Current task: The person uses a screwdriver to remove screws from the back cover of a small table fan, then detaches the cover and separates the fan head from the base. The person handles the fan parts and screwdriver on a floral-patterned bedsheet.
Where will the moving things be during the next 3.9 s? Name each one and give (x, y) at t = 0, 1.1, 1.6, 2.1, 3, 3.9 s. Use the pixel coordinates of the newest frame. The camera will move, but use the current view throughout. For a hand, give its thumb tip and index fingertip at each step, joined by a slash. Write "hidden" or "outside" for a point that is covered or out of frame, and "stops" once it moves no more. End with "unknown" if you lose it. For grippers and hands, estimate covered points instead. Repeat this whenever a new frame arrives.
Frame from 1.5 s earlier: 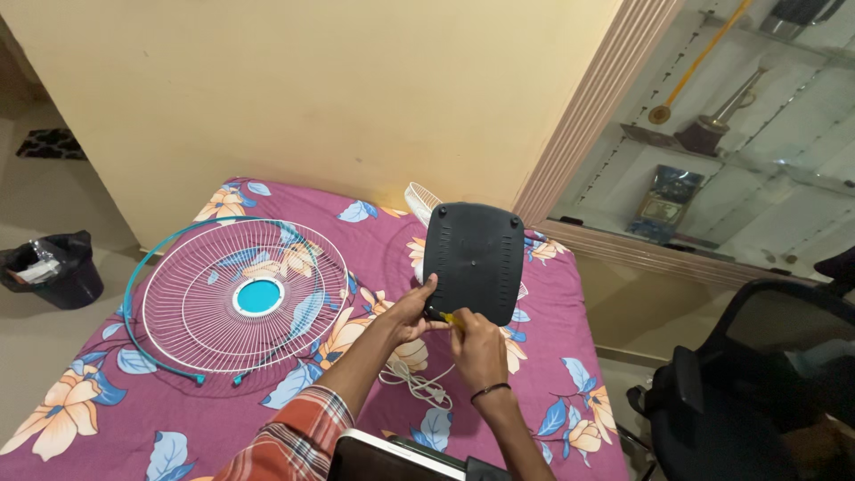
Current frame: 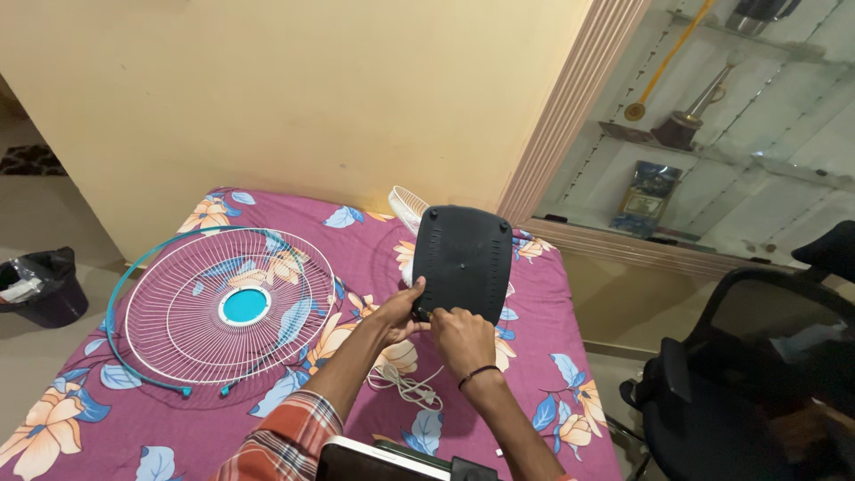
yellow-handled screwdriver: hidden hidden (451, 313) (427, 309) stops
left hand: (421, 279)/(438, 291) (421, 277)/(439, 293) (414, 269)/(428, 274) stops
right hand: (437, 318)/(443, 324) (436, 334)/(438, 325) (455, 322)/(457, 307) (437, 321)/(434, 305) stops

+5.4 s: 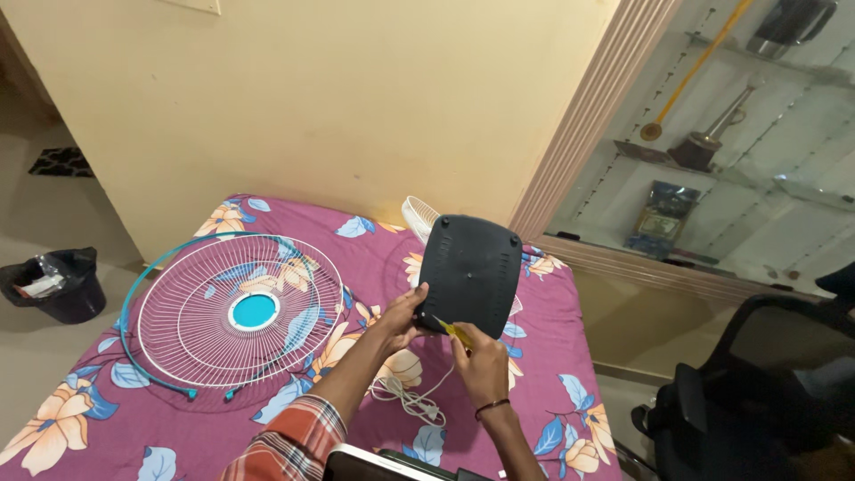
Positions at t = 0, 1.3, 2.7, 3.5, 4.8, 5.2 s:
small table fan with black base: (469, 275) (467, 274) (463, 259) (461, 259) (467, 261) (469, 262)
yellow-handled screwdriver: (452, 331) (434, 325) (450, 306) (434, 300) hidden (438, 291)
left hand: (424, 284)/(437, 290) (422, 285)/(436, 289) (423, 306)/(414, 286) (421, 298)/(408, 279) (428, 302)/(412, 285) (432, 306)/(416, 287)
right hand: (451, 333)/(455, 321) (439, 324)/(445, 330) (457, 313)/(459, 302) (445, 312)/(442, 297) (428, 293)/(442, 291) (443, 287)/(449, 290)

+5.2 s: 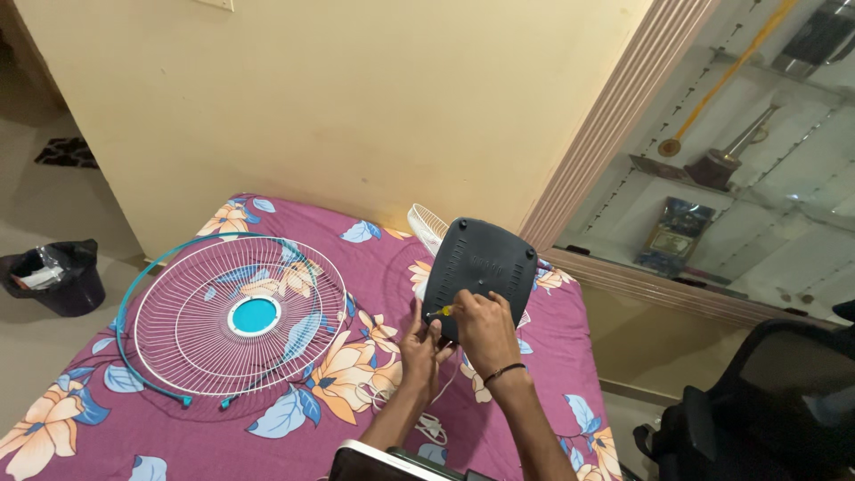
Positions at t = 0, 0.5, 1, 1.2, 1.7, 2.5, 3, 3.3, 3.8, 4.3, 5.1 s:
right hand: (453, 306)/(459, 309) (441, 305)/(458, 315) (451, 309)/(463, 310) (455, 315)/(463, 305) (447, 318)/(453, 311) (440, 305)/(457, 322) (455, 295)/(461, 296) (449, 296)/(460, 300) (436, 293)/(464, 310) (463, 296)/(468, 280) (436, 290)/(452, 296)

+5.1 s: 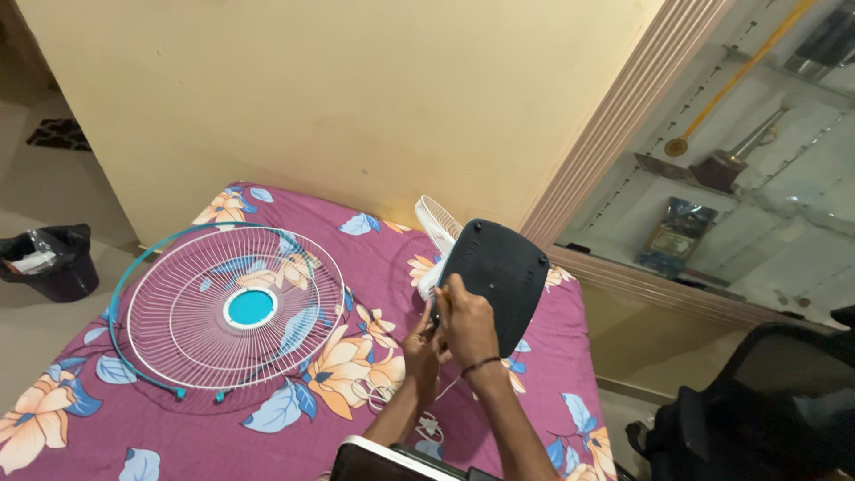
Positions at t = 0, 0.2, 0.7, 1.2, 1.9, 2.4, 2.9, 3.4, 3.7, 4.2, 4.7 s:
yellow-handled screwdriver: (456, 302) (457, 301) (459, 309) (458, 309) (449, 316) (455, 315) (447, 311) (443, 314) (446, 317) (457, 317) (448, 318)
right hand: (435, 290)/(451, 297) (442, 296)/(465, 310) (457, 297)/(475, 291) (459, 308)/(467, 301) (450, 310)/(465, 318) (453, 319)/(466, 305) (449, 313)/(458, 316) (447, 306)/(459, 318) (454, 306)/(462, 317) (462, 323)/(467, 318) (454, 322)/(457, 321)

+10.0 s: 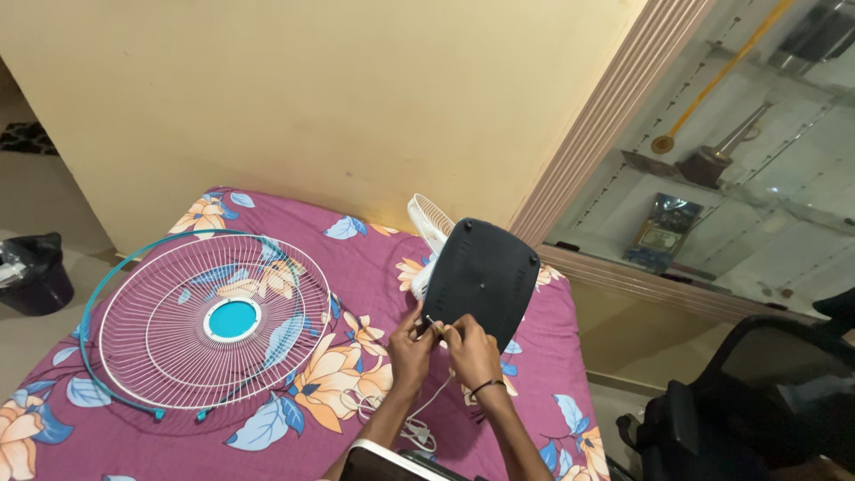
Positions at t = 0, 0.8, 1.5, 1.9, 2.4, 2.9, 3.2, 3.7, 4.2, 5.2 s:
right hand: (448, 324)/(454, 334) (439, 330)/(446, 333) (439, 328)/(435, 348) (458, 331)/(459, 319) (463, 333)/(447, 316) (455, 334)/(448, 319) (455, 335)/(448, 320) (455, 337)/(446, 325) (446, 329)/(448, 329) (451, 333)/(459, 341)

